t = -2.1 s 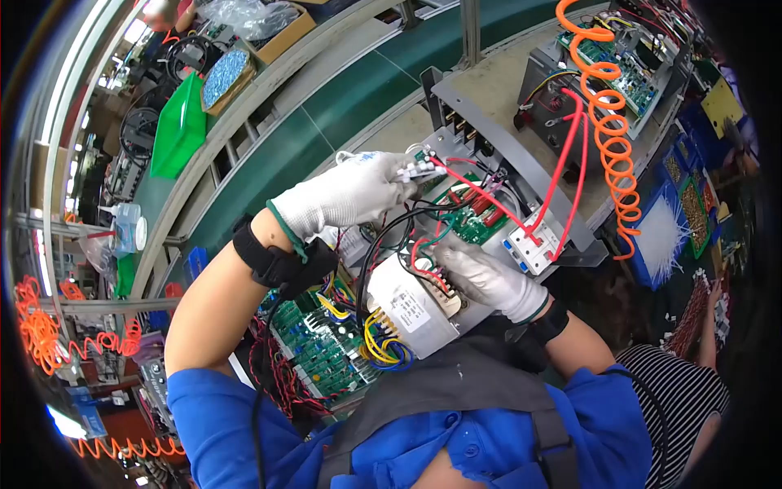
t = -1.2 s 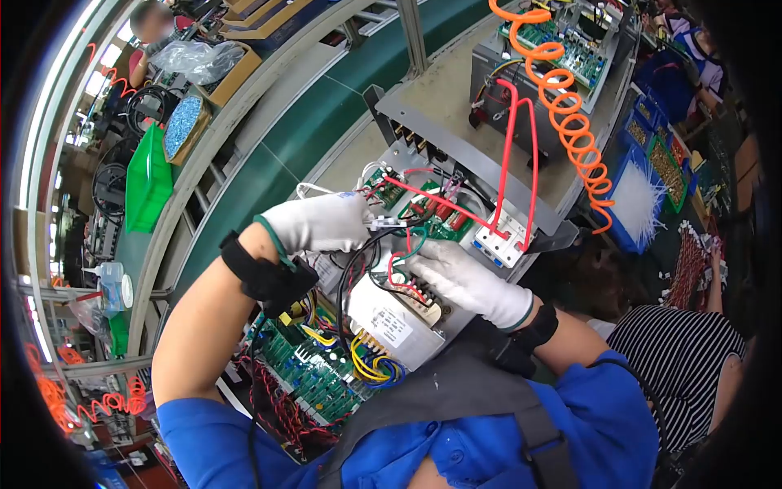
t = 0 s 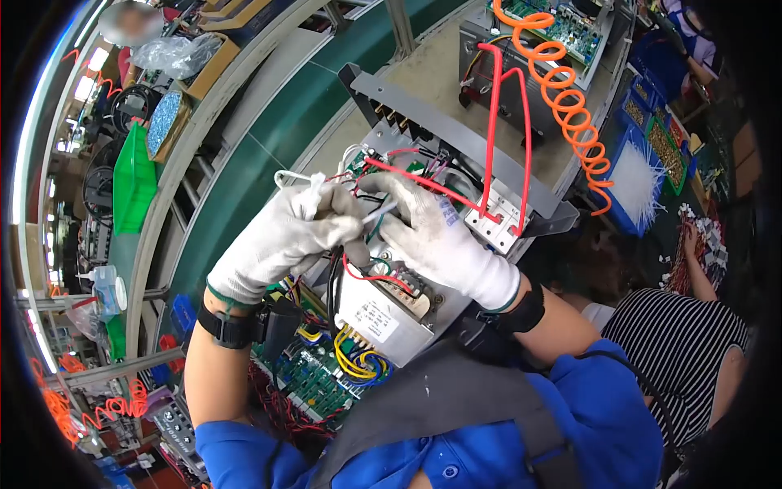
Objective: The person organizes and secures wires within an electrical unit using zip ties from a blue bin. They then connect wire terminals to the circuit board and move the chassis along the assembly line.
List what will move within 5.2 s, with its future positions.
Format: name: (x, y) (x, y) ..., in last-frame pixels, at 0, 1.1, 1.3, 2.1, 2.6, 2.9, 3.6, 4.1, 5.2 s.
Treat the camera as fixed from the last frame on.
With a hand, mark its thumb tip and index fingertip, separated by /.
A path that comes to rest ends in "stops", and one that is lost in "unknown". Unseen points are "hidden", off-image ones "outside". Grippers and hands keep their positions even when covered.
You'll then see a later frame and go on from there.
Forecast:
bunch of white zip ties: (313, 196) (338, 206) (336, 214) (341, 188) (357, 209) (339, 225) (311, 236) (364, 276) (332, 218)
single white zip tie: (379, 214) (387, 229) (385, 232) (380, 220) (396, 231) (386, 215) (403, 204) (391, 249) hidden
bundle of black, red and green wires: (360, 229) (366, 237) (358, 245) (353, 247) (368, 238) (360, 239) (362, 233) (375, 230) (347, 228)
left hand: (363, 223)/(357, 230) (364, 232)/(356, 236) (371, 238)/(365, 241) (375, 221)/(372, 206) (379, 250)/(381, 215) (364, 253)/(360, 227) (333, 231)/(317, 224) (362, 278)/(343, 273) (333, 235)/(336, 230)
right hand: (376, 224)/(362, 195) (402, 236)/(394, 217) (399, 233)/(386, 223) (379, 217)/(366, 194) (421, 263)/(409, 246) (402, 257)/(384, 233) (382, 239)/(380, 244) (384, 235)/(376, 233) (599, 368)/(603, 360)

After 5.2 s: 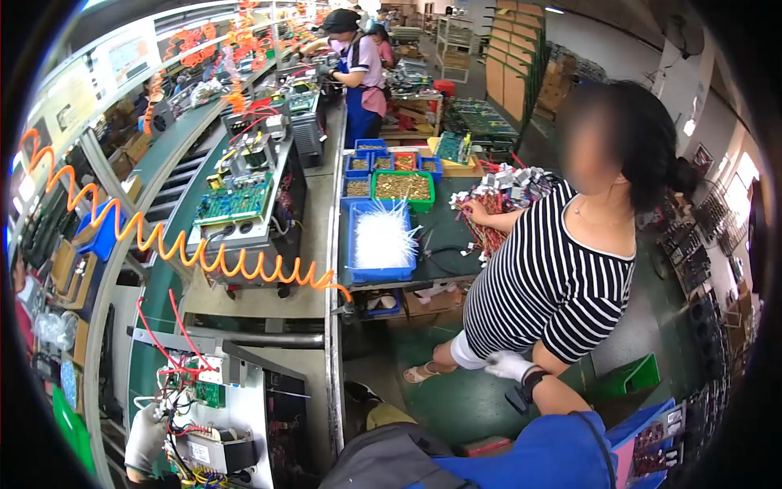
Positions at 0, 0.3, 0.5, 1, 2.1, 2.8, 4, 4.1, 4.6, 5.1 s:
left hand: (168, 418)/(169, 415) (166, 427)/(165, 425) (169, 435)/(169, 433) (167, 406)/(170, 405) (170, 386)/(175, 387) (167, 399)/(169, 397) (172, 433)/(174, 411) (166, 409)/(167, 401) (176, 434)/(177, 414) (175, 437)/(178, 424)
right hand: (484, 370)/(487, 361) (489, 366)/(487, 364) (468, 378)/(467, 377) (257, 435)/(245, 428) (311, 402)/(302, 400) (310, 357)/(303, 359) (338, 401)/(331, 395) (347, 387)/(339, 381) (341, 401)/(332, 399) (344, 404)/(339, 401)

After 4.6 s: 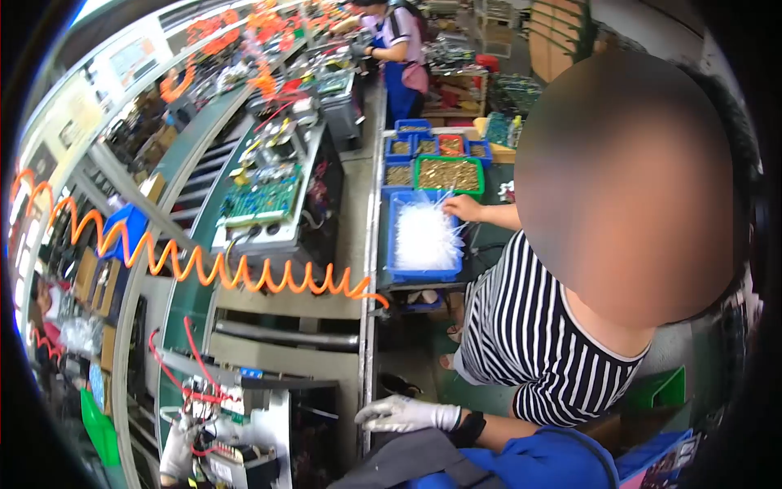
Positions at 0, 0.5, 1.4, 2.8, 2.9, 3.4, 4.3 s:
bunch of white zip ties: (187, 422) (192, 426) (186, 429) (182, 421) (181, 420) (184, 441) hidden
left hand: (200, 447)/(201, 428) (199, 448)/(202, 434) (192, 436)/(186, 429) (190, 422)/(199, 432) (188, 422)/(199, 437) (191, 444)/(194, 455) (196, 433)/(199, 417)
right hand: (367, 428)/(359, 421) (371, 430)/(367, 423) (216, 425)/(215, 428) (257, 449)/(247, 445) (258, 450)/(247, 447) (260, 452)/(255, 449) (236, 444)/(230, 439)

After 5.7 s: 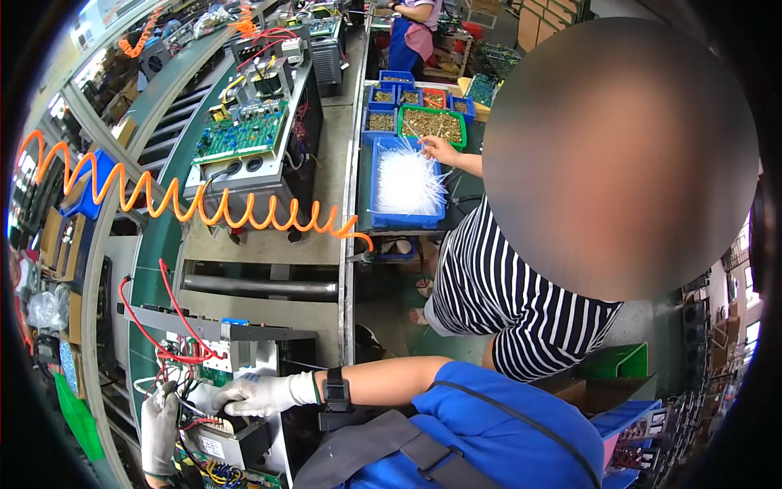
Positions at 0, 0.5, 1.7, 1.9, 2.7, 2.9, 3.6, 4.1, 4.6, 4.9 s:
single white zip tie: hidden hidden hidden hidden hidden hidden (173, 393) (177, 412) (182, 412) (186, 412)
left hand: (171, 395)/(178, 388) (179, 409)/(178, 388) (180, 399)/(182, 387) (178, 398)/(178, 382) (184, 401)/(182, 383) (181, 409)/(170, 383) (168, 404)/(178, 411) (165, 397)/(176, 398) (178, 397)/(184, 389) (188, 421)/(189, 401)
right hand: (226, 413)/(215, 412) (231, 414)/(226, 415) (226, 414)/(213, 411) (248, 417)/(231, 411) (273, 433)/(259, 425) (212, 438)/(191, 430) (183, 391)/(168, 385) (208, 451)/(198, 447) (272, 449)/(264, 437) (323, 408)/(312, 399)

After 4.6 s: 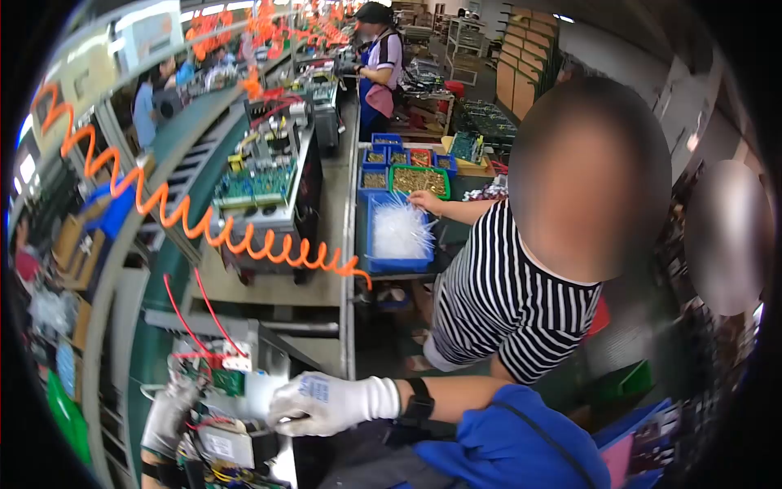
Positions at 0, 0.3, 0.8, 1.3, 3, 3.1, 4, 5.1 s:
bunch of white zip ties: (169, 387) (170, 385) (172, 381) hidden hidden hidden (192, 379) (135, 404)
bundle of black, red and green wires: (195, 406) (197, 405) (194, 394) (192, 399) hidden hidden (199, 387) (193, 398)
left hand: (193, 394)/(199, 388) (201, 416)/(204, 396) (199, 411)/(199, 398) (185, 409)/(194, 402) (184, 397)/(182, 384) (197, 394)/(199, 386) (197, 386)/(199, 385) (141, 394)/(154, 401)
right hand: (286, 430)/(279, 422) (335, 390)/(324, 387) (247, 430)/(221, 403) (235, 463)/(207, 437) (205, 400)/(209, 399) (208, 398)/(212, 399) (174, 365)/(179, 368) (215, 331)/(209, 322)

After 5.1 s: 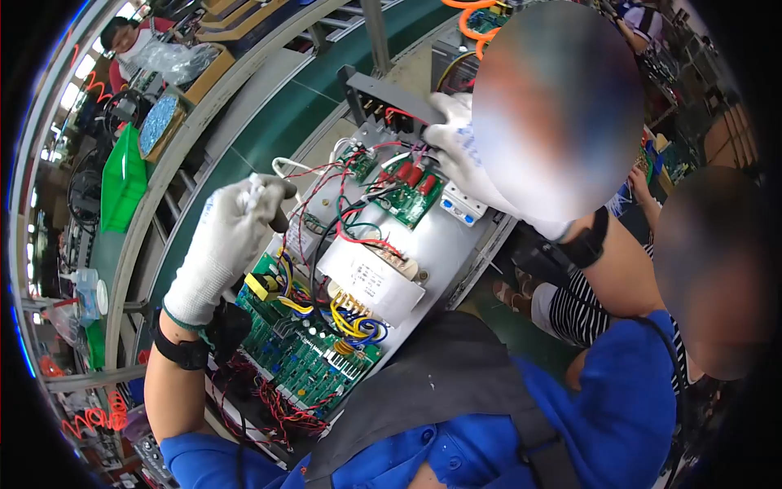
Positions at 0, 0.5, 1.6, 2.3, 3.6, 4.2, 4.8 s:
bunch of white zip ties: (253, 196) (373, 289) (264, 148) (294, 163) (312, 155) (321, 159) (323, 155)
looped white wire: (282, 163) (282, 163) (289, 164) (308, 179) (328, 204) stops
thin twisted red and black wire: (312, 174) (312, 174) (312, 174) (300, 192) (344, 158) (339, 159) (333, 161)
left hand: (276, 186)/(286, 201) (400, 330)/(415, 302) (274, 156)/(279, 173) (295, 171)/(296, 176) (331, 162)/(340, 176) (344, 164)/(342, 187) (340, 165)/(338, 184)
right hand: (448, 157)/(443, 142) (457, 350)/(455, 329) (367, 185)/(365, 178) (332, 169)/(334, 166) (364, 167)/(367, 162) (358, 173)/(360, 168) (348, 129)/(353, 136)

